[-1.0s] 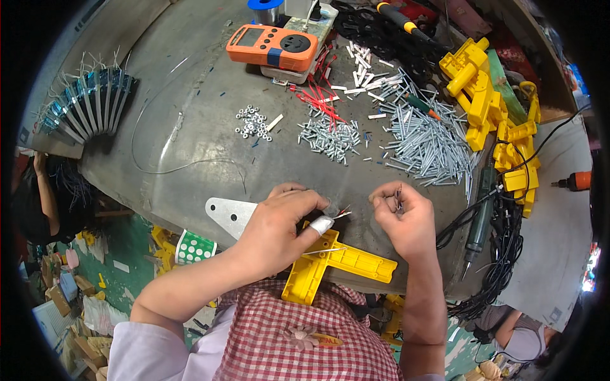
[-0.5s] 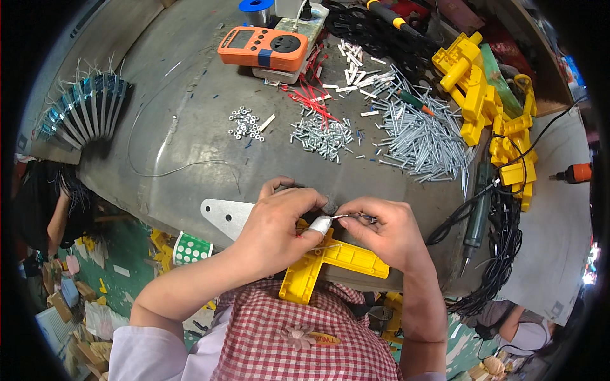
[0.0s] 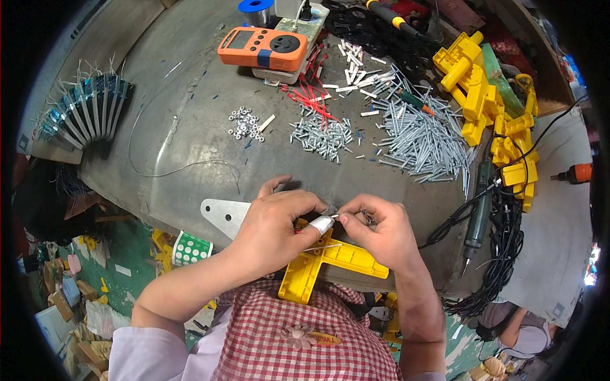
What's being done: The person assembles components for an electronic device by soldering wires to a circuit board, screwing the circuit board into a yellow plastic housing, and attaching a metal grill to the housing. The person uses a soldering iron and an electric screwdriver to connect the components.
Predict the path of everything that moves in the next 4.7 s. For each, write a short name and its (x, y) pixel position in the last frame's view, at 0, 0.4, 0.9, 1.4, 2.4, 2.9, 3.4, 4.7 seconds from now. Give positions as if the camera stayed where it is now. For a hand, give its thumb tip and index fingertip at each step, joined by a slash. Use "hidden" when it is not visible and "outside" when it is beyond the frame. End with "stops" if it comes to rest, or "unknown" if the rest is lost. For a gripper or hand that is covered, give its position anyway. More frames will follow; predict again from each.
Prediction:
blue wire with small component: (367, 219) (368, 225) (367, 223) (368, 223) (358, 200) (375, 193) (365, 207) (347, 212)
short red wire: (335, 218) (295, 213) (330, 221) (333, 223) (329, 213) (328, 207) (330, 209) (305, 215)
left hand: (317, 226)/(319, 208) (312, 221)/(320, 206) (312, 222)/(311, 211) (321, 233)/(321, 218) (315, 222)/(311, 187) (316, 218)/(312, 192) (314, 219)/(318, 199) (318, 224)/(328, 169)
right hand: (342, 219)/(342, 213) (343, 224)/(342, 213) (342, 222)/(341, 211) (341, 224)/(344, 217) (360, 206)/(353, 201) (359, 200)/(362, 191) (338, 212)/(344, 207) (349, 217)/(344, 203)

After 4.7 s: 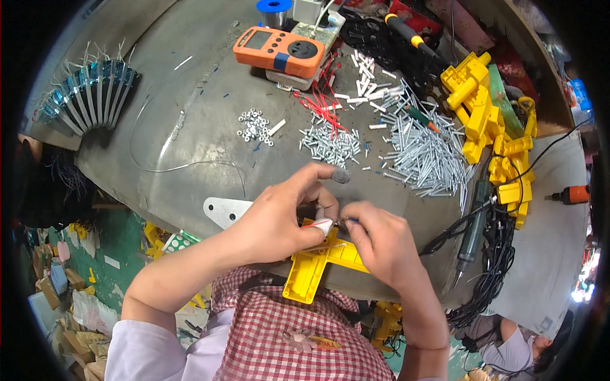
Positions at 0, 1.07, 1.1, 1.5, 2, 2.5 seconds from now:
blue wire with small component: (351, 222) (363, 210) (363, 210) (367, 206) (360, 196) (360, 196)
short red wire: (310, 223) (317, 207) (317, 207) (320, 201) (316, 194) (325, 198)
left hand: (322, 232)/(335, 179) (321, 218)/(334, 167) (322, 219)/(335, 171) (301, 236)/(312, 221) (310, 234)/(318, 221) (320, 247)/(331, 232)
right hand: (351, 227)/(349, 214) (341, 222)/(342, 212) (340, 222)/(341, 213) (348, 205)/(351, 198) (338, 262)/(334, 252) (349, 243)/(353, 235)

